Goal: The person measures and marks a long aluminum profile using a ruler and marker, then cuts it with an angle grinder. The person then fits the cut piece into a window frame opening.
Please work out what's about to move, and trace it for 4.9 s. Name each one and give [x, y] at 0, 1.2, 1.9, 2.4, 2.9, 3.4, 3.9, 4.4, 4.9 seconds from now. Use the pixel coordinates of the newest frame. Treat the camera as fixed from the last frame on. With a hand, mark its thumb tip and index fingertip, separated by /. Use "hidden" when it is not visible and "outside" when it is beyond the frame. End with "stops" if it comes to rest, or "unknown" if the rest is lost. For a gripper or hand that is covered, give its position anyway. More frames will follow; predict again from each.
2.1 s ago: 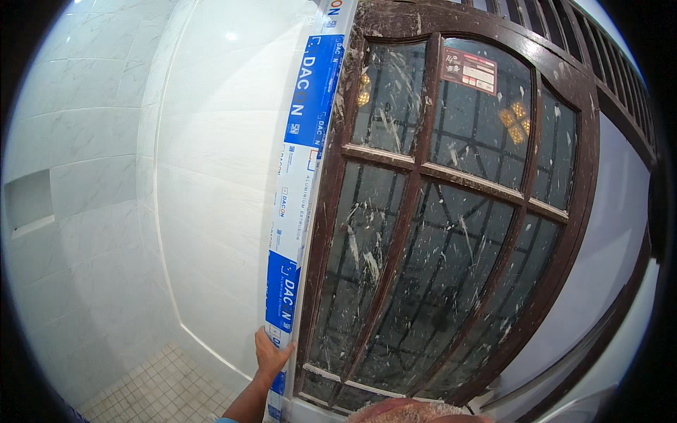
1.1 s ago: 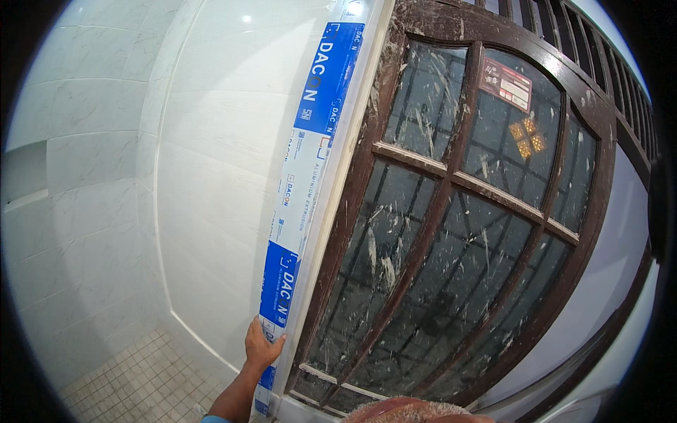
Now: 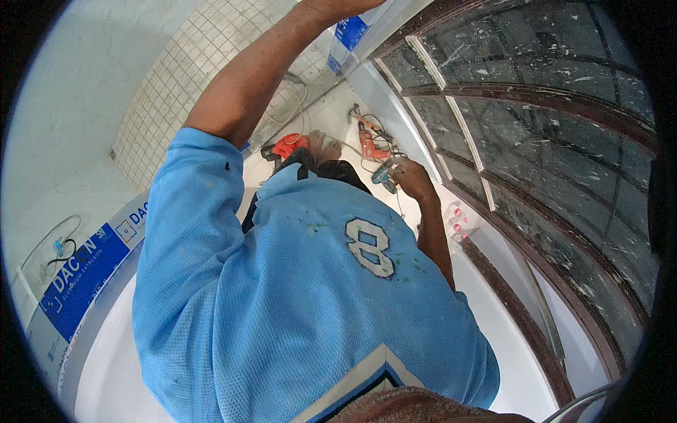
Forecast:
aluminum frame with blue and white DACON film: [354, 23] outside outside outside outside [347, 38] [356, 41] [350, 61] [350, 68]
left hand: outside outside outside outside outside outside [359, 1]/outside stops
right hand: [388, 173]/[391, 165] [363, 29]/[350, 21] [365, 33]/[353, 23] [358, 40]/[341, 29] [390, 180]/[391, 163] [389, 202]/[394, 196] [397, 211]/[401, 206] [407, 221]/[409, 218] [407, 214]/[408, 210]

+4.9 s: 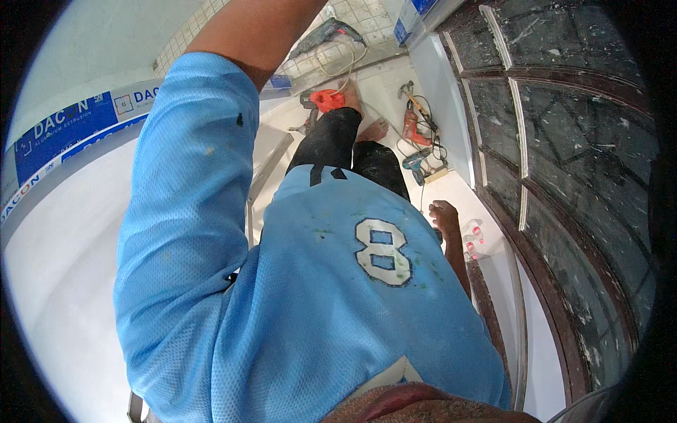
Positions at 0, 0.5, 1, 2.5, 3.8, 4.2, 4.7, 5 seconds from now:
aluminum frame with blue and white DACON film: [415, 11] [419, 13] outside outside outside outside hidden hidden
right hand: [429, 207]/[431, 203] [424, 204]/[425, 202] [422, 207]/[423, 206] [401, 208]/[402, 208] [405, 195]/[408, 194] [401, 192]/[405, 191] unknown

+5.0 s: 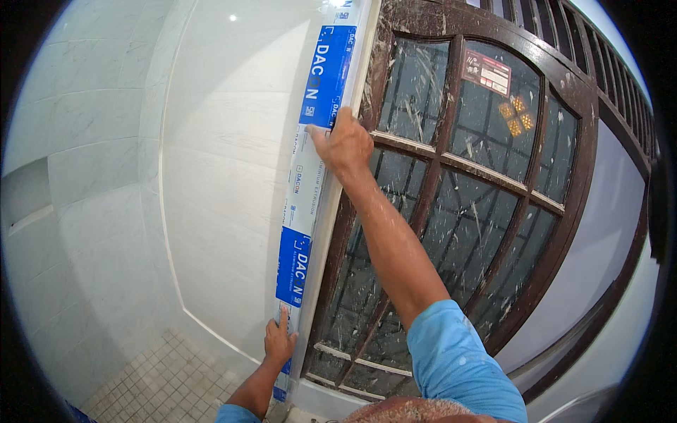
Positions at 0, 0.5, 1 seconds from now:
right hand: [316, 131]/[340, 121] [311, 118]/[339, 114] [316, 115]/[341, 112]

